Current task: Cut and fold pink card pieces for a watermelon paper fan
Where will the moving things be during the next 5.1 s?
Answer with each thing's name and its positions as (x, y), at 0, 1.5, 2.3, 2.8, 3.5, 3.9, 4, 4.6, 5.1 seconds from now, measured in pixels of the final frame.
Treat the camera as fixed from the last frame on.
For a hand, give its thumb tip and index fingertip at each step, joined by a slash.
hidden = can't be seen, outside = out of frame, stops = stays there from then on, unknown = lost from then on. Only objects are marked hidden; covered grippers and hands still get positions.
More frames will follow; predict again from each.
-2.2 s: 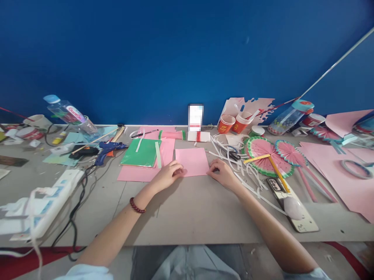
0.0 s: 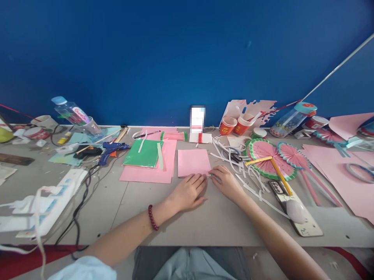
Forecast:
left hand: (206, 198)/(208, 181) (198, 177)/(201, 179) (196, 179)/(202, 179) (197, 182)/(203, 179) (197, 187)/(205, 179) (203, 193)/(205, 183) (204, 193)/(205, 183) (204, 193)/(207, 182) (203, 196)/(205, 182)
right hand: (213, 177)/(207, 175) (212, 175)/(212, 177) (212, 175)/(212, 176) (212, 175)/(213, 176) (212, 174)/(212, 172) (212, 174)/(210, 174) (211, 178)/(206, 178) (211, 193)/(205, 180) (211, 194)/(204, 181)

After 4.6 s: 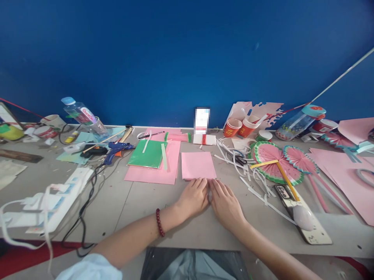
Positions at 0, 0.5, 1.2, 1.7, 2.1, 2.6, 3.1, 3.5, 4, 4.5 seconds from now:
left hand: (207, 195)/(210, 184) (206, 198)/(208, 184) (202, 198)/(203, 183) (200, 197)/(202, 181) (200, 198)/(199, 183) (197, 201)/(197, 183) (196, 200)/(196, 183) (195, 200)/(196, 182) (198, 199)/(199, 181) (197, 199)/(199, 181)
right hand: (215, 196)/(208, 182) (215, 196)/(208, 183) (213, 194)/(209, 182) (213, 194)/(210, 182) (213, 194)/(210, 182) (213, 194)/(210, 182) (211, 194)/(208, 182) (211, 193)/(207, 182) (207, 194)/(204, 181) (205, 194)/(203, 182)

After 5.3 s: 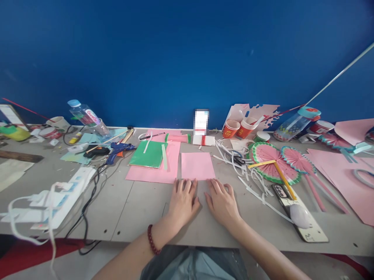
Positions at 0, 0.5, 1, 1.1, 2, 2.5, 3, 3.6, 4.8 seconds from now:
pink card with green edge strips: (198, 166) (198, 166) (197, 166) (197, 165) (198, 171) (203, 178) (199, 165) (196, 165) (196, 164)
left hand: (195, 197)/(198, 180) (190, 194)/(194, 181) (182, 181)/(187, 182) (181, 181)/(186, 181) (193, 187)/(191, 179) (188, 184)/(191, 187) (184, 167)/(190, 164) (187, 178)/(191, 178) (202, 175)/(206, 176)
right hand: (208, 193)/(207, 182) (209, 191)/(207, 182) (215, 184)/(208, 180) (215, 182)/(208, 179) (208, 187)/(204, 187) (211, 175)/(206, 167) (218, 155)/(212, 156) (213, 178)/(210, 177) (214, 174)/(212, 175)

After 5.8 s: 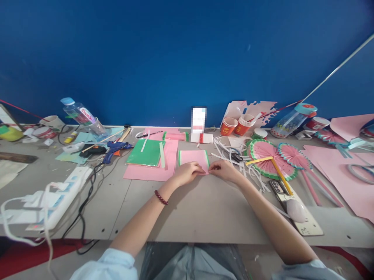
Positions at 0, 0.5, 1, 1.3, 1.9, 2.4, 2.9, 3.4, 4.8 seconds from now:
left hand: (203, 173)/(207, 174) (201, 174)/(207, 175) (201, 174)/(207, 175) (200, 174)/(207, 176) (201, 173)/(207, 175) (200, 173)/(206, 176) (201, 173)/(205, 176) (199, 172)/(202, 175) (198, 173)/(199, 175)
right hand: (211, 172)/(210, 173) (212, 172)/(210, 173) (212, 173)/(211, 174) (212, 173)/(212, 173) (211, 172)/(212, 173) (211, 172)/(211, 172) (208, 171)/(210, 172) (206, 171)/(210, 173) (206, 178)/(202, 179)

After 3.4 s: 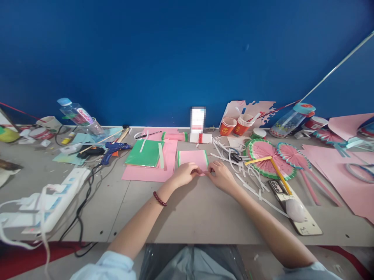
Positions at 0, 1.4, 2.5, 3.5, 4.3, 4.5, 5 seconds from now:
left hand: (199, 173)/(201, 175) (197, 174)/(198, 176) (192, 173)/(192, 175) (182, 174)/(184, 176) (181, 174)/(182, 177) (181, 174)/(182, 177) (181, 178)/(187, 181)
right hand: (206, 172)/(209, 173) (205, 178)/(202, 179) (204, 184)/(196, 177) stops

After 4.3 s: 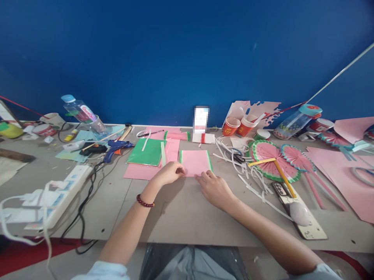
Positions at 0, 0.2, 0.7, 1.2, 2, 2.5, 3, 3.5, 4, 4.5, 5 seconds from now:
pink card with green edge strips: (196, 163) (196, 163) (196, 162) (196, 163) (195, 163) (196, 166) (198, 174) (206, 209) (199, 197) (198, 184) (194, 160)
left hand: (183, 174)/(184, 176) (183, 174)/(184, 177) (183, 178)/(189, 181) (192, 190)/(194, 179) (191, 191)/(193, 177) (183, 177)/(186, 177) (184, 176)/(186, 177) (196, 190)/(203, 189) (186, 179)/(188, 180) (181, 170)/(186, 173) (187, 171)/(191, 173)
right hand: (204, 187)/(196, 177) (204, 187)/(196, 177) (204, 186)/(197, 178) (204, 186)/(195, 176) (212, 174)/(204, 171) (206, 181)/(200, 182) (199, 194)/(191, 190) (204, 177)/(202, 178) (207, 172)/(204, 171) (214, 166)/(209, 168) (213, 168)/(209, 169)

